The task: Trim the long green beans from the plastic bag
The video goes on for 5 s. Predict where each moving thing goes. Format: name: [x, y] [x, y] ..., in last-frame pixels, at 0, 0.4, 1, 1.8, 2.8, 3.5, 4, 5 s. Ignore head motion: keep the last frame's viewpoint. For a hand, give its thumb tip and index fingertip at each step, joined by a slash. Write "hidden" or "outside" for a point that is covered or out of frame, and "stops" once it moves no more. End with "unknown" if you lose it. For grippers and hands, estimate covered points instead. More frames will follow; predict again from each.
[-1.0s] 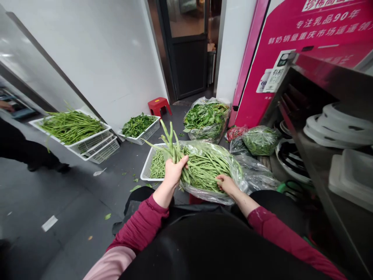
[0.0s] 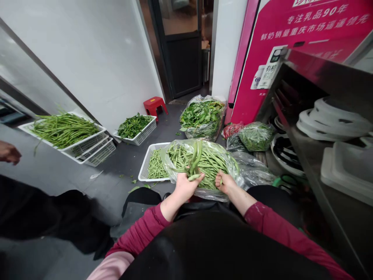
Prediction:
bunch of long green beans: [194, 162] [191, 172] [195, 161] [185, 162] [174, 158] [185, 156] [192, 159] [184, 164]
handful of snapped bean pieces: [221, 181] [211, 185] [213, 182] [216, 180] [218, 189] [219, 180] [216, 184] [215, 185]
left hand: [204, 174]/[201, 174] [197, 167]/[197, 170] [204, 173]/[202, 174] [195, 156]/[193, 160] [185, 155]/[182, 158] [197, 159]/[194, 161] [200, 166]/[197, 167] [192, 157]/[192, 160]
right hand: [215, 168]/[217, 175] [204, 175]/[204, 183] [210, 164]/[211, 173] [207, 167]/[210, 173] [207, 182]/[208, 184] [211, 173]/[214, 177] [207, 170]/[209, 175] [205, 182]/[209, 183]

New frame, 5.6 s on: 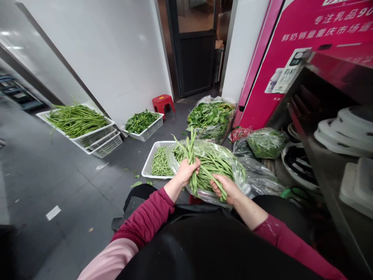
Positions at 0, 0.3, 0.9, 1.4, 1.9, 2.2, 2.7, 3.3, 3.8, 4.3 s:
bunch of long green beans: [192, 162] [193, 163] [200, 165] [199, 171] [191, 166] [191, 168] [192, 171] [188, 171] [194, 161] [191, 169]
handful of snapped bean pieces: [221, 190] [224, 193] [227, 186] [221, 190] [219, 188] [217, 193] [213, 185] [224, 184] [221, 184] [217, 184]
left hand: [202, 163]/[200, 163] [203, 165]/[202, 166] [209, 173]/[208, 176] [209, 174]/[208, 176] [199, 159]/[200, 160] [196, 161]/[196, 159] [198, 165]/[197, 164] [194, 163]/[191, 167] [203, 164]/[201, 165] [200, 167]/[198, 168]
right hand: [212, 174]/[212, 183] [213, 177]/[211, 184] [220, 171]/[222, 178] [210, 176]/[209, 180] [207, 178]/[210, 179] [206, 185]/[208, 188] [206, 185]/[206, 185] [217, 182]/[217, 183] [218, 182]/[220, 182] [207, 173]/[209, 178]

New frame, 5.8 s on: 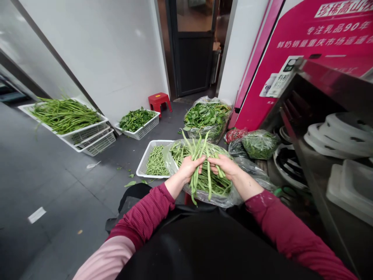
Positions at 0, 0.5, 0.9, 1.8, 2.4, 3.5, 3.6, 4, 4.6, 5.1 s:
bunch of long green beans: [198, 162] [177, 152] [174, 151] [188, 156] [197, 172] [203, 166] [201, 167] [178, 178] [166, 164] [182, 162]
handful of snapped bean pieces: [219, 168] [219, 194] [218, 192] [213, 187] [213, 185] [214, 182] [213, 186] [199, 155] hidden hidden
left hand: [206, 158]/[205, 160] [186, 147]/[183, 152] [182, 148]/[179, 152] [197, 159]/[194, 165] [209, 172]/[204, 172] [211, 174]/[208, 174] [210, 174]/[206, 173] [181, 165]/[184, 166] [167, 155]/[171, 157] [185, 152]/[185, 155]
right hand: [207, 160]/[209, 163] [207, 184]/[204, 188] [209, 182]/[209, 183] [207, 173]/[208, 177] [207, 171]/[206, 174] [211, 169]/[210, 173] [208, 172]/[206, 175] [194, 154]/[193, 151] [172, 142]/[173, 144] [202, 184]/[201, 191]

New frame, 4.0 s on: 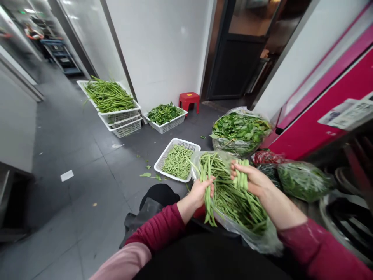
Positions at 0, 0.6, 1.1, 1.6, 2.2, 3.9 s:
bunch of long green beans: [207, 191] [197, 170] [219, 175] [218, 175] [223, 173] [216, 175]
left hand: [215, 178]/[216, 178] [201, 161]/[203, 164] [227, 166]/[223, 168] [232, 174]/[227, 174] [240, 181]/[235, 179] [231, 180]/[225, 181]
right hand: [235, 171]/[233, 166] [209, 148]/[208, 150] [240, 211]/[237, 217] [249, 208]/[244, 212] [245, 196]/[246, 207] [247, 209]/[248, 218]

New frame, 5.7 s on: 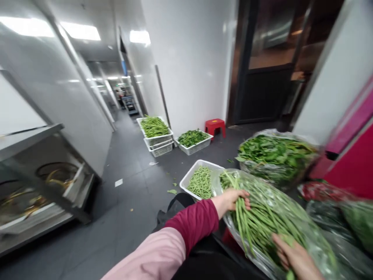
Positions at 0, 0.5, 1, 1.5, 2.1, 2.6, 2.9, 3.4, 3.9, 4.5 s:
bunch of long green beans: [240, 205] [240, 203] [246, 210] [242, 201] [259, 205] [243, 203] [252, 205] [263, 208] [244, 204] [244, 207]
handful of snapped bean pieces: [288, 261] [292, 260] [296, 259] [300, 258] [292, 252] [299, 266] [300, 265] [282, 245] [301, 252] [278, 250]
left hand: [248, 197]/[249, 197] [250, 199]/[248, 199] [258, 204]/[255, 205] [257, 197]/[252, 198] [277, 214]/[270, 213] [259, 203]/[257, 200] [270, 205]/[269, 209] [273, 215]/[270, 215] [260, 199]/[258, 200] [254, 196]/[254, 194]

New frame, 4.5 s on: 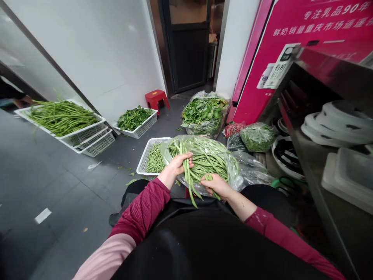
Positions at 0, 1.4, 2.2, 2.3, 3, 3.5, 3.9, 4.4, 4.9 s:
bunch of long green beans: [187, 170] [187, 165] [197, 168] [197, 167] [194, 162] [201, 160] [203, 172] [186, 173] [176, 164]
handful of snapped bean pieces: [212, 187] [218, 186] [216, 186] [218, 188] [223, 177] [212, 180] [218, 177] [188, 156] hidden
left hand: [192, 157]/[193, 155] [195, 152]/[192, 155] [210, 164]/[207, 167] [208, 162]/[206, 163] [204, 159]/[200, 162] [207, 163]/[205, 164] [213, 178]/[209, 177] [194, 163]/[193, 166] [180, 152]/[184, 154]
right hand: [201, 182]/[202, 183] [208, 172]/[206, 178] [211, 169]/[209, 173] [208, 172]/[209, 177] [223, 161]/[226, 167] [204, 167]/[205, 168] [215, 180]/[214, 177] [178, 146]/[179, 146] [174, 144]/[178, 148]

